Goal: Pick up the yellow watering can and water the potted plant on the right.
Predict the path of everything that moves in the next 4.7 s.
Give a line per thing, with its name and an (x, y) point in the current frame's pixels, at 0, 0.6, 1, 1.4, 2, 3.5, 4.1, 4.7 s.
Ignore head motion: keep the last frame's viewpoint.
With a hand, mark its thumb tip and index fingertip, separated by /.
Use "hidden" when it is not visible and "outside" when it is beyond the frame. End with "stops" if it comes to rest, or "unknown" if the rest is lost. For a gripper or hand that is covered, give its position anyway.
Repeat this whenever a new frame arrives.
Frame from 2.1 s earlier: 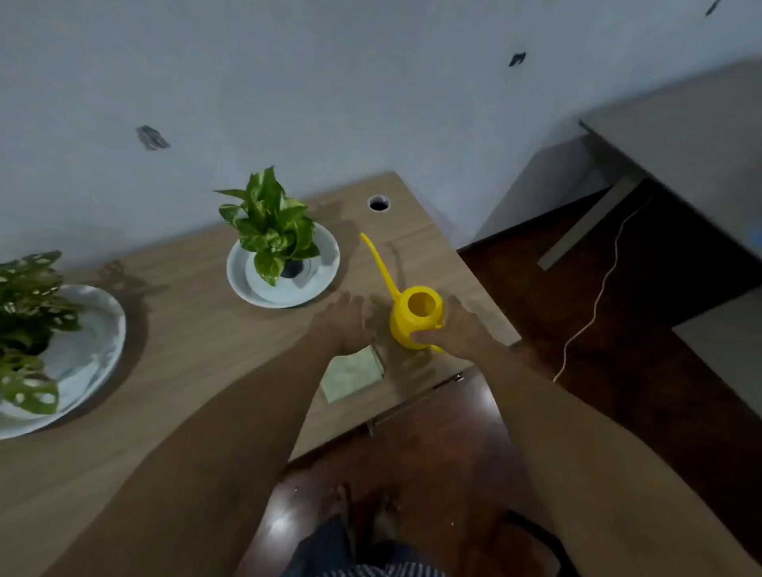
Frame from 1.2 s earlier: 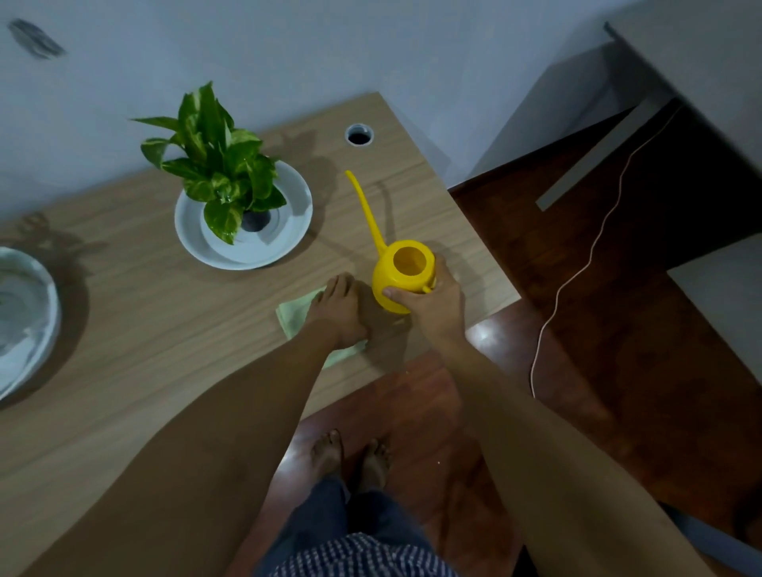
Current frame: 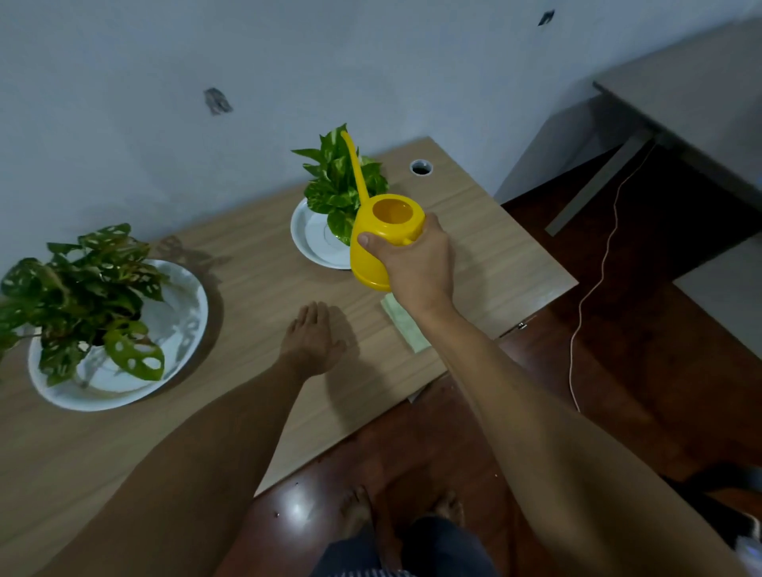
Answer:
yellow watering can: (385, 238) (376, 242) (381, 240) (379, 240) (386, 233) (383, 229) (401, 245) (390, 237)
left hand: (350, 336)/(317, 305) (349, 341)/(333, 313) stops
right hand: (360, 235)/(404, 214) (354, 229)/(398, 217) (356, 221)/(407, 212) (353, 222)/(404, 213) (358, 213)/(407, 204) (356, 209)/(402, 197) (374, 226)/(411, 211) (362, 216)/(405, 203)

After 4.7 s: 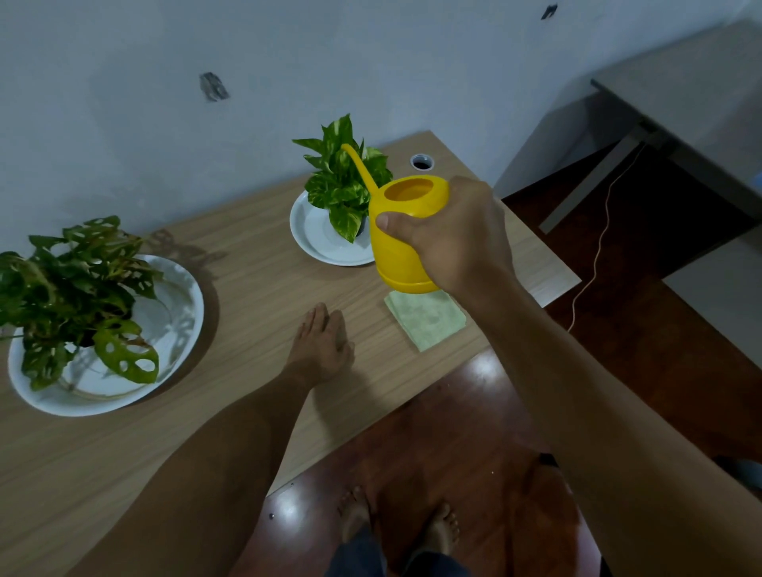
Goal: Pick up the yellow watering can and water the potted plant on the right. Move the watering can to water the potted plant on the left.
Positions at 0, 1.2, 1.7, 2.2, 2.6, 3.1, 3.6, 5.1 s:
yellow watering can: (407, 232) (410, 232) (432, 240) (414, 237) (396, 239) (156, 332) (87, 408) (42, 406)
left hand: (350, 342)/(333, 311) (352, 342)/(334, 311) (351, 341)/(335, 309) (345, 345)/(330, 313) (308, 368)/(278, 341) (207, 429)/(170, 401) (172, 463)/(141, 434) (175, 461)/(142, 431)
right hand: (379, 209)/(422, 196) (383, 209)/(429, 194) (407, 218)/(453, 207) (387, 214)/(434, 208) (368, 221)/(411, 195) (89, 333)/(174, 286) (8, 419)/(94, 349) outside/(43, 343)

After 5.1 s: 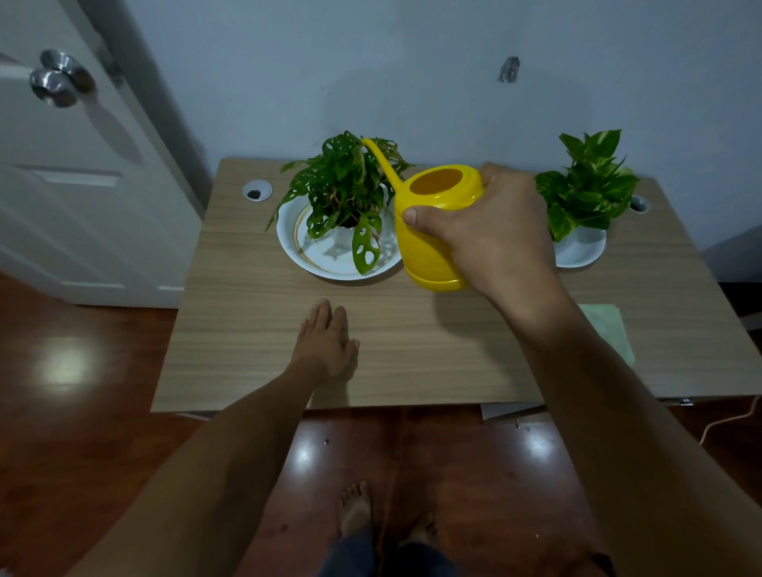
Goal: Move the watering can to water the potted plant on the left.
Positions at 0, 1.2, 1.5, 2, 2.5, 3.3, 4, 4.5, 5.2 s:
yellow watering can: (437, 226) (436, 238) (429, 236) (440, 218) (423, 224) (444, 218) (451, 238) (447, 253) (510, 261)
left hand: (355, 338)/(337, 305) (355, 338)/(337, 305) (355, 338)/(337, 305) (355, 337)/(337, 305) (355, 337)/(337, 305) (355, 338)/(336, 305) (354, 338)/(337, 305) (357, 338)/(338, 305) (418, 322)/(404, 285)
right hand: (404, 202)/(451, 188) (403, 220)/(443, 205) (397, 219)/(433, 199) (405, 194)/(454, 185) (386, 202)/(437, 196) (406, 190)/(461, 187) (417, 212)/(455, 198) (428, 232)/(459, 215) (517, 265)/(538, 241)

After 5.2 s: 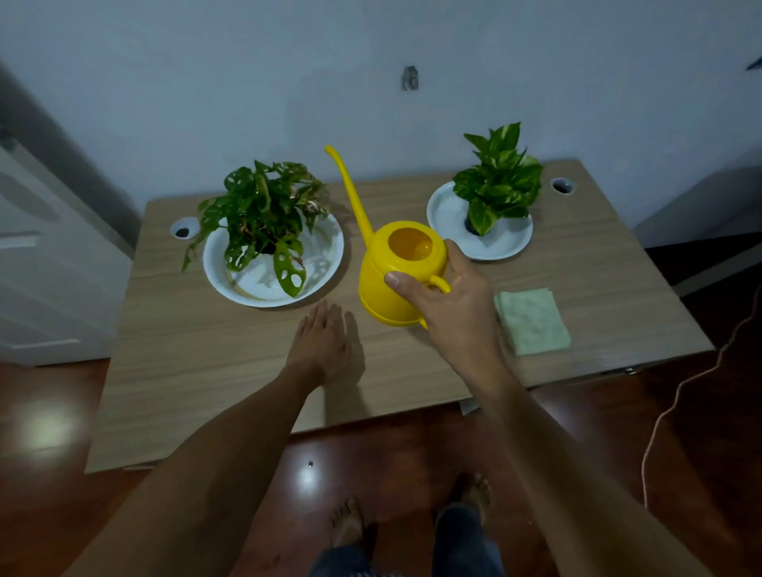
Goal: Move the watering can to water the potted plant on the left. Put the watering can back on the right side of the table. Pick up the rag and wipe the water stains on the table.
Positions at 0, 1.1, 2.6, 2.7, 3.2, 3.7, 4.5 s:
yellow watering can: (401, 271) (634, 286) (622, 298) stops
light green folded rag: (532, 321) (532, 321) (546, 316) (543, 317) (536, 302) (438, 290) (394, 269)
left hand: (349, 338)/(332, 303) (579, 319)/(558, 277) (516, 309)/(499, 308) (519, 311)/(499, 309) (510, 303)/(510, 303) (410, 289)/(409, 287) (361, 330)/(337, 305)
right hand: (394, 277)/(416, 250) (659, 284)/(682, 262) (554, 306)/(559, 287) (546, 306)/(555, 296) (539, 296)/(532, 291) (450, 275)/(445, 282) (375, 284)/(383, 260)

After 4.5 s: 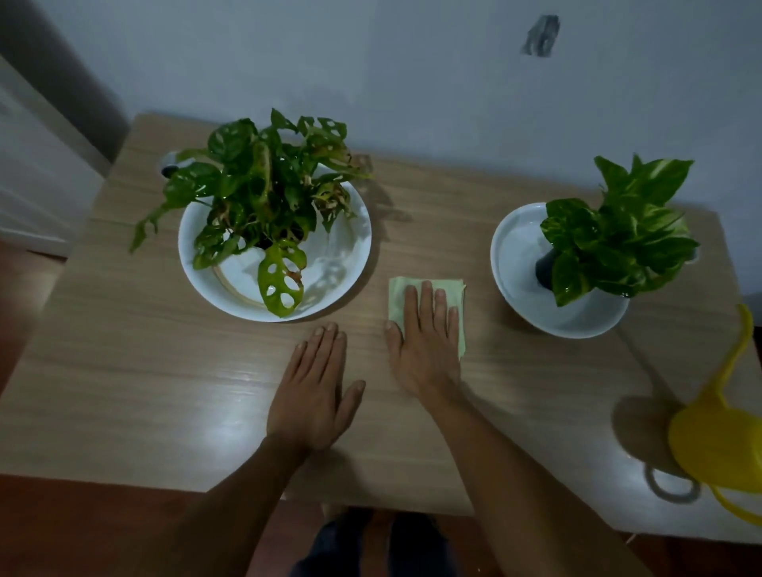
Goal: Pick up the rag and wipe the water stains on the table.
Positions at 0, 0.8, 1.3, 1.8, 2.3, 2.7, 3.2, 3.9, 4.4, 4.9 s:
light green folded rag: (426, 315) (403, 217) (388, 307) (467, 213) (474, 305) (567, 373) (650, 327) (656, 285) (606, 382) (410, 330)
left hand: (357, 383)/(337, 335) (359, 381)/(337, 332) (359, 382)/(337, 336) (418, 353)/(390, 309) (422, 357)/(396, 312) (493, 393)/(471, 339) (540, 409)/(523, 358) (537, 408)/(520, 356) (492, 406)/(470, 351) (316, 415)/(292, 368)
right hand: (394, 323)/(416, 290) (377, 235)/(370, 209) (368, 329)/(359, 296) (443, 211)/(459, 190) (449, 309)/(460, 279) (539, 374)/(550, 345) (626, 318)/(634, 296) (630, 278)/(639, 256) (579, 369)/(601, 348) (379, 336)/(394, 302)

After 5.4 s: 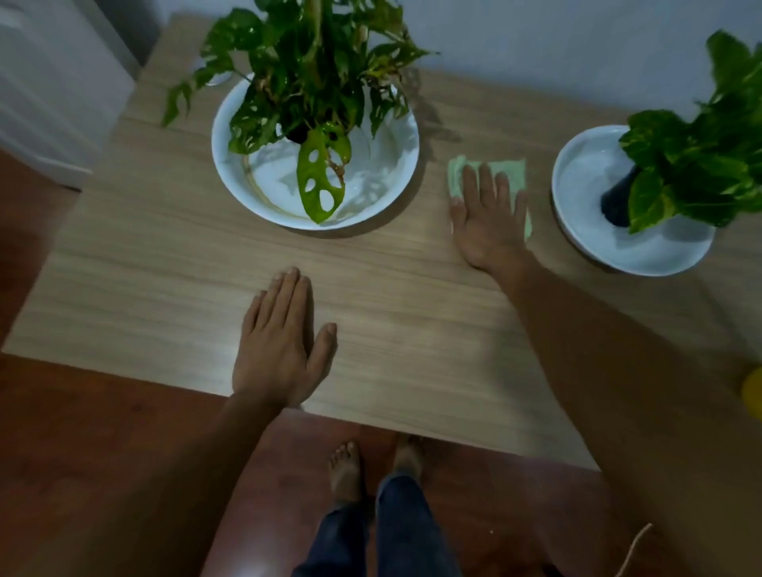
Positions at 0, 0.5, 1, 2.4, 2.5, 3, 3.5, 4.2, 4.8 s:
light green folded rag: (488, 198) (390, 262) (223, 255) (204, 202) (192, 175) (219, 78) (131, 198) (86, 244) (202, 328)
left hand: (325, 324)/(297, 280) (305, 315)/(273, 274) (130, 265)/(100, 232) (114, 251)/(87, 215) (112, 249)/(86, 214) (113, 251)/(89, 215) (84, 246)/(56, 210) (35, 297)/(7, 264) (117, 281)/(104, 253)
right hand: (460, 199)/(472, 171) (358, 277)/(366, 238) (185, 275)/(196, 233) (173, 220)/(181, 182) (162, 186)/(172, 150) (182, 87)/(215, 62) (109, 231)/(92, 197) (53, 278)/(43, 244) (176, 373)/(162, 348)

